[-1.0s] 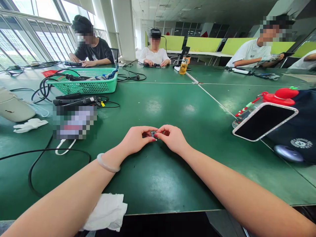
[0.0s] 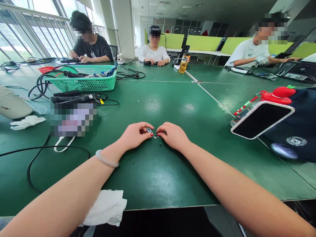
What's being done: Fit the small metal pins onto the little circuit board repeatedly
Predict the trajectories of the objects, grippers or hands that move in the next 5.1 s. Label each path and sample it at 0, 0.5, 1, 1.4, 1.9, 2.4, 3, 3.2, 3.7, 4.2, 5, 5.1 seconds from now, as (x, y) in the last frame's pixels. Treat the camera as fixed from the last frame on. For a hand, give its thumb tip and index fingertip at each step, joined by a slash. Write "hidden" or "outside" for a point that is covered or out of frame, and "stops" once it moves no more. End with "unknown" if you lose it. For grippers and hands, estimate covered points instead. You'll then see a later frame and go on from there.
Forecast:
left hand: (153, 134)/(153, 130) (152, 136)/(150, 131) (154, 139)/(149, 133) (152, 136)/(148, 131) (151, 135)/(148, 130) (151, 135)/(147, 130) (151, 135)/(147, 130) (151, 135)/(147, 131) (153, 137)/(147, 132) stops
right hand: (159, 133)/(157, 135) (158, 131)/(158, 134) (153, 132)/(153, 135) (155, 137)/(156, 136) (152, 137)/(156, 136) (154, 134)/(155, 136) (154, 134)/(156, 136) (155, 134)/(156, 135) (157, 130)/(156, 133) (154, 132)/(153, 133) (157, 137)/(157, 137) (157, 135)/(157, 135)

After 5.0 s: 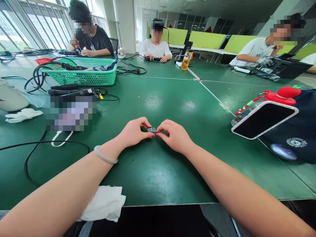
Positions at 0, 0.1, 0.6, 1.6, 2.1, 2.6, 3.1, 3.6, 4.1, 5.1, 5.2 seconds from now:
left hand: (155, 136)/(149, 130) (155, 136)/(149, 130) (156, 135)/(149, 129) (154, 131)/(148, 127) (154, 133)/(148, 128) (155, 134)/(148, 128) (155, 135)/(149, 129) (155, 137)/(149, 132) (155, 136)/(150, 130) (133, 119)/(136, 115) (121, 115)/(123, 111)
right hand: (158, 134)/(158, 134) (157, 132)/(157, 132) (158, 130)/(158, 133) (159, 130)/(158, 126) (160, 134)/(160, 136) (157, 134)/(157, 135) (164, 131)/(164, 133) (156, 130)/(155, 133) (157, 129)/(155, 130) (163, 123)/(164, 127) (168, 120)/(167, 125)

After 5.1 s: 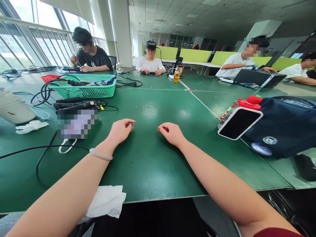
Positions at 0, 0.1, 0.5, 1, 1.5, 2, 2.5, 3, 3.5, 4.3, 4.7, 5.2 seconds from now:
small blue circuit board: hidden hidden hidden hidden (140, 132) (142, 132) (144, 133) (146, 130) (147, 131) stops
left hand: (132, 126)/(134, 123) (121, 123)/(123, 120) (111, 124)/(110, 122) (118, 122)/(117, 121) (142, 127)/(141, 126) (147, 129)/(147, 129) (148, 128)/(148, 128) (147, 133)/(148, 129) (147, 134)/(150, 129) (150, 135)/(152, 130) stops
right hand: (158, 128)/(159, 132) (162, 126)/(162, 131) (165, 127)/(165, 132) (161, 130)/(162, 135) (156, 133)/(156, 135) (152, 136)/(147, 134) (151, 141)/(152, 141) (155, 134)/(152, 134) (154, 135)/(149, 131) (153, 131)/(152, 124) (153, 133)/(150, 125) (154, 131)/(152, 123)

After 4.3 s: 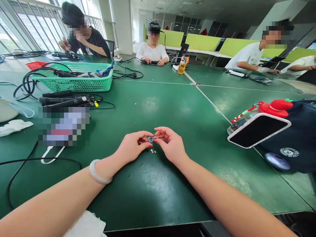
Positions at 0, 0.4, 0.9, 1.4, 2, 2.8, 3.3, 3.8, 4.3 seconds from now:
small blue circuit board: (151, 140) (150, 139) (150, 139) (149, 139) (149, 140) (150, 139) (150, 140) (146, 138) (144, 134)
left hand: (151, 144)/(153, 137) (150, 143)/(153, 138) (150, 143)/(154, 137) (150, 142)/(154, 137) (150, 143)/(153, 140) (149, 143)/(153, 137) (150, 146)/(153, 137) (146, 142)/(151, 134) (146, 138)/(147, 130)
right hand: (155, 139)/(154, 131) (155, 141)/(152, 131) (156, 139)/(154, 129) (154, 140)/(153, 130) (153, 141)/(153, 133) (153, 140)/(150, 134) (153, 141)/(149, 134) (157, 140)/(153, 137) (154, 141)/(154, 143)

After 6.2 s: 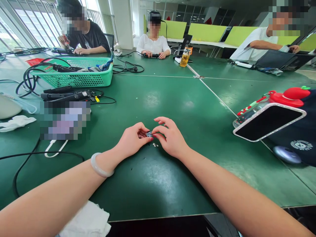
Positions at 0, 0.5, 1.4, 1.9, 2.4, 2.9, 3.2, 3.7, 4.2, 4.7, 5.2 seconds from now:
left hand: (153, 139)/(147, 135) (149, 134)/(144, 131) (149, 136)/(145, 132) (150, 137)/(146, 133) (152, 140)/(149, 137) (152, 140)/(149, 136) (153, 141)/(149, 136) (153, 140)/(149, 136) (152, 140)/(149, 135) (154, 141)/(149, 137) (156, 143)/(148, 138)
right hand: (156, 134)/(153, 135) (150, 142)/(149, 141) (149, 142)/(150, 143) (153, 137)/(153, 140) (155, 136)/(154, 139) (159, 139)/(157, 140) (159, 138)/(158, 142) (159, 138)/(160, 141) (157, 143)/(159, 144) (159, 135)/(158, 138) (156, 136)/(155, 139)

